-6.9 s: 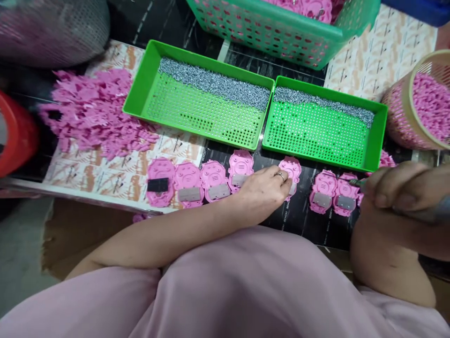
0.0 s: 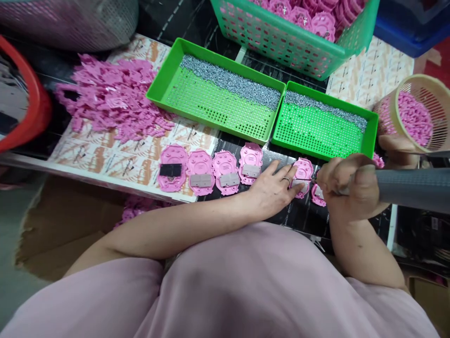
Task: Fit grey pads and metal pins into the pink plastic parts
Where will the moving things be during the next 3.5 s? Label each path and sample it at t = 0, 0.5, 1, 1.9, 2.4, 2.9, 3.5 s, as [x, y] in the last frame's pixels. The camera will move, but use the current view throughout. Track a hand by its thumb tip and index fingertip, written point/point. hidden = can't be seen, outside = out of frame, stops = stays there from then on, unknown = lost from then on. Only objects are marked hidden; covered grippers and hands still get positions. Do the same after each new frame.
grey electric screwdriver: hidden [380, 179] [397, 198] hidden hidden [423, 185] [396, 183]
pink plastic part with grey pad: [251, 163] [251, 163] [248, 159] [290, 168] stops
left hand: [292, 190]/[301, 182] [294, 190]/[299, 183] [278, 183]/[281, 173] [286, 179]/[286, 173] [286, 179]/[285, 171] [287, 183]/[285, 177] [282, 182]/[285, 178]

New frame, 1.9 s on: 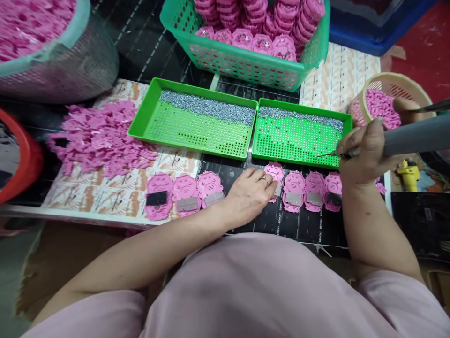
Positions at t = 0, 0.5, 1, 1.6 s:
grey electric screwdriver: hidden hidden [385, 188] [350, 193]

